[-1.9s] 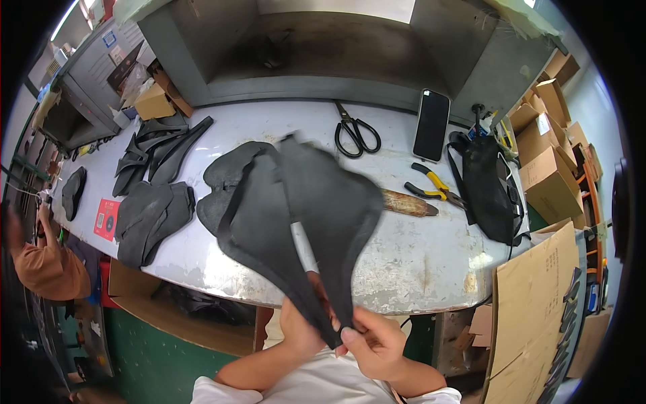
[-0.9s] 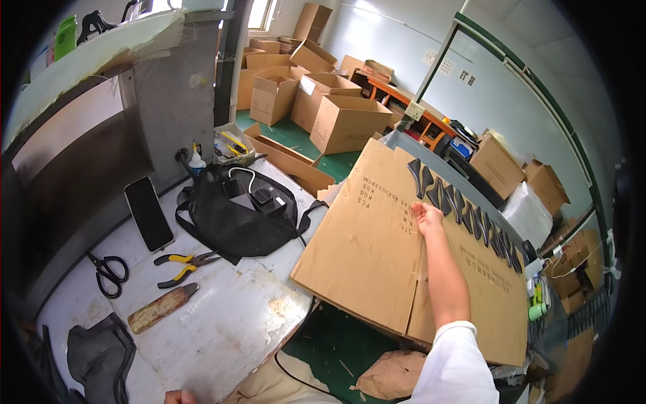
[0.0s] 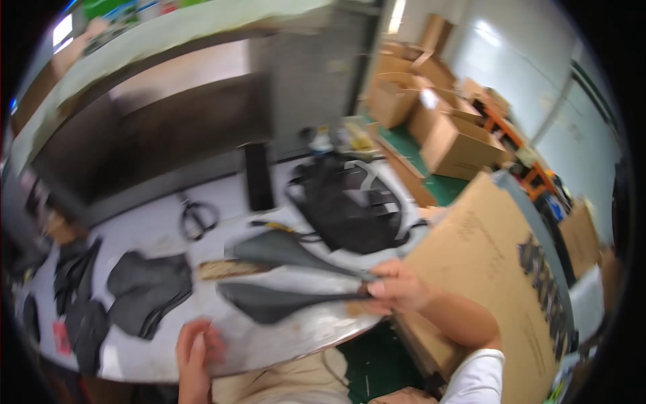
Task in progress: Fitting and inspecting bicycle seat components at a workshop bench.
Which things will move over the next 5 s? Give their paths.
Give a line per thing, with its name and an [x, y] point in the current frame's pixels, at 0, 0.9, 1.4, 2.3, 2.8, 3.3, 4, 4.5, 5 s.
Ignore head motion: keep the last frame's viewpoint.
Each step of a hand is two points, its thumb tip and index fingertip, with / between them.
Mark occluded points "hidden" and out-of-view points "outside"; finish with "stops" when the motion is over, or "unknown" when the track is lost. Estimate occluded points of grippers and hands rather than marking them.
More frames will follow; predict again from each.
black split saddle shell: [283, 278] [208, 345] [210, 345] [210, 345] [210, 345] hidden hidden hidden [205, 373]
black leather saddle cover: [146, 290] [137, 284] [135, 288] [186, 403] [222, 379] [213, 340] [203, 345] [203, 339] [189, 364]
left hand: [196, 331]/[210, 327] [172, 297]/[170, 295] [112, 285]/[117, 285] outside outside/[197, 366] [206, 381]/[190, 340] [204, 380]/[187, 342] [198, 369]/[160, 348] [165, 388]/[160, 374]
right hand: [377, 283]/[386, 296] [206, 318]/[205, 306] [190, 304]/[182, 289] outside outside [286, 338]/[297, 338] [278, 340]/[288, 337] [273, 333]/[281, 329] [284, 328]/[219, 335]

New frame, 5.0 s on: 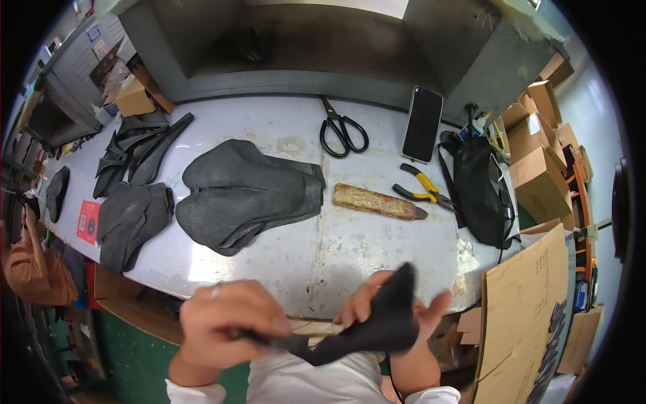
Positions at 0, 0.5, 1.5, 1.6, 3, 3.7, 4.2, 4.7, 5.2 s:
black split saddle shell: [358, 331] [376, 316] [418, 343] [424, 351] [448, 319] [433, 316] [409, 298] [414, 281] [357, 296]
black leather saddle cover: [373, 325] [319, 358] [360, 356] [360, 360] [427, 372] [422, 369] [412, 358] [416, 345] [397, 334]
left hand: [278, 346]/[279, 327] outside [312, 328]/[315, 318] [314, 332]/[318, 323] [336, 351]/[341, 343] [341, 351]/[356, 335] [330, 352]/[351, 328] [338, 361]/[357, 331] [347, 318]/[333, 266]
right hand: [450, 291]/[375, 283] [406, 331]/[397, 289] [455, 343]/[442, 327] [459, 344]/[448, 325] [359, 353]/[368, 345] [359, 351]/[371, 339] [361, 344]/[358, 331] [375, 337]/[389, 317] [353, 338]/[346, 331]

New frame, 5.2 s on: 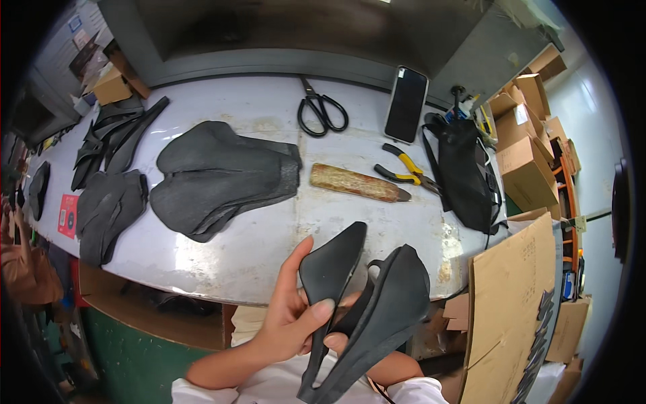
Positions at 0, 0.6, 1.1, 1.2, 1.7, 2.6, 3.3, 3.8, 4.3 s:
black split saddle shell: [338, 283] [340, 280] [332, 310] [330, 311] [336, 323] [336, 329] [327, 364] [336, 367] [350, 336]
black leather saddle cover: [382, 323] [386, 318] [357, 365] [351, 362] [356, 380] [360, 380] [325, 383] [328, 387] [356, 339]
left hand: [327, 307]/[311, 251] [332, 297]/[314, 249] [317, 322]/[320, 271] [318, 331]/[326, 282] [315, 339]/[325, 290] [316, 347]/[327, 292] [327, 349]/[345, 314] [333, 361]/[346, 333] [321, 343]/[329, 295]
right hand: [335, 328]/[327, 320] [340, 310]/[348, 281] [361, 321]/[346, 314] [359, 323]/[353, 322] [352, 337]/[365, 329] [364, 337]/[364, 327] [341, 356]/[358, 341] [340, 373]/[365, 356] [343, 343]/[378, 275]

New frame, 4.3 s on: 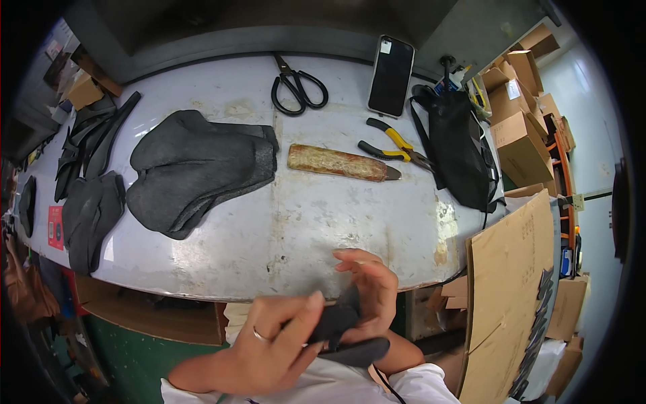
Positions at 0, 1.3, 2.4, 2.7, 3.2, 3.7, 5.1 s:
black split saddle shell: [341, 335] [324, 339] [314, 374] [313, 371] [313, 374] [313, 369] [336, 354]
black leather saddle cover: [348, 338] [351, 328] [339, 360] [346, 358] [357, 354] [352, 350] [373, 337]
left hand: [312, 341]/[314, 294] [273, 346]/[263, 280] [314, 366]/[340, 323] [310, 364]/[339, 321] [316, 367]/[344, 333] [319, 360]/[344, 320] [312, 366]/[337, 321]
right hand: [335, 341]/[370, 266] [356, 296]/[338, 280] [367, 333]/[344, 334] [358, 315]/[337, 327] [376, 333]/[359, 349] [347, 329]/[362, 328] [345, 348]/[345, 336]

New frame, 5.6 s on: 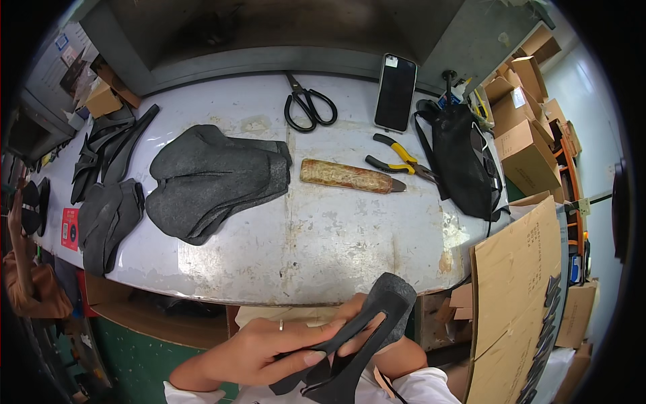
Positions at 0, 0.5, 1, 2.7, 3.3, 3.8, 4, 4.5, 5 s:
black split saddle shell: [338, 353] [355, 346] [350, 334] [334, 278] [304, 262] [287, 250] [285, 245] [308, 274] [188, 293]
black leather saddle cover: [371, 335] [380, 346] [375, 337] [349, 278] [311, 251] [292, 244] [293, 243] [319, 268] [200, 299]
left hand: [319, 361]/[341, 324] [321, 365]/[341, 324] [319, 350]/[331, 311] [308, 311]/[292, 261] [284, 312]/[226, 268] [275, 283]/[241, 238] [277, 284]/[246, 241] [290, 315]/[266, 272] [213, 277]/[208, 257]
right hand: [338, 346]/[332, 339] [362, 354]/[354, 330] [337, 351]/[314, 327] [338, 327]/[324, 351] [338, 328]/[325, 357] [314, 395]/[309, 323] [316, 387]/[301, 317] [351, 302]/[372, 276] [324, 364]/[331, 351]

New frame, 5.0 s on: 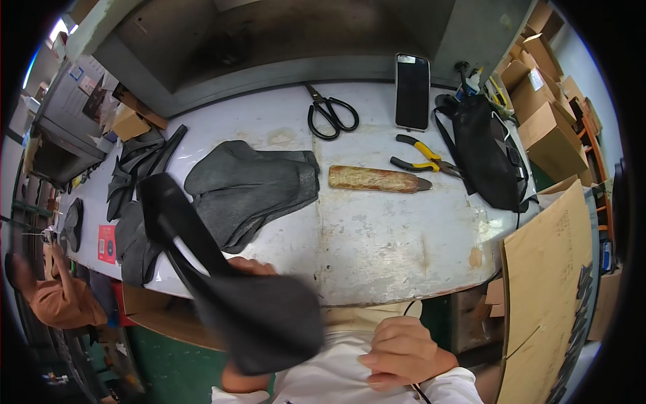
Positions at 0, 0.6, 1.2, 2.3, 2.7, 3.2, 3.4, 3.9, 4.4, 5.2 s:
black split saddle shell: [230, 293] [290, 326] [274, 331] [330, 317] [327, 334] [280, 300] [284, 310] [281, 323] [295, 321] [320, 333]
black leather saddle cover: [242, 298] [307, 291] [268, 341] [331, 312] [328, 324] [288, 295] [289, 305] [289, 318] [304, 316] [330, 329]
left hand: [255, 278]/[250, 259] [332, 325]/[333, 283] [331, 344]/[347, 297] [352, 344]/[341, 304] [357, 371]/[373, 359] [270, 267]/[317, 270] [268, 280]/[319, 260] [236, 291]/[336, 274] [266, 279]/[325, 274] [326, 319]/[334, 285]
right hand: [356, 359]/[364, 347] [340, 350]/[351, 315] [339, 320]/[350, 318] [351, 302]/[370, 309] [361, 335]/[344, 337] [358, 310]/[340, 314] [341, 303]/[341, 320] [342, 322]/[353, 328] [360, 299]/[347, 292] [358, 280]/[359, 291]

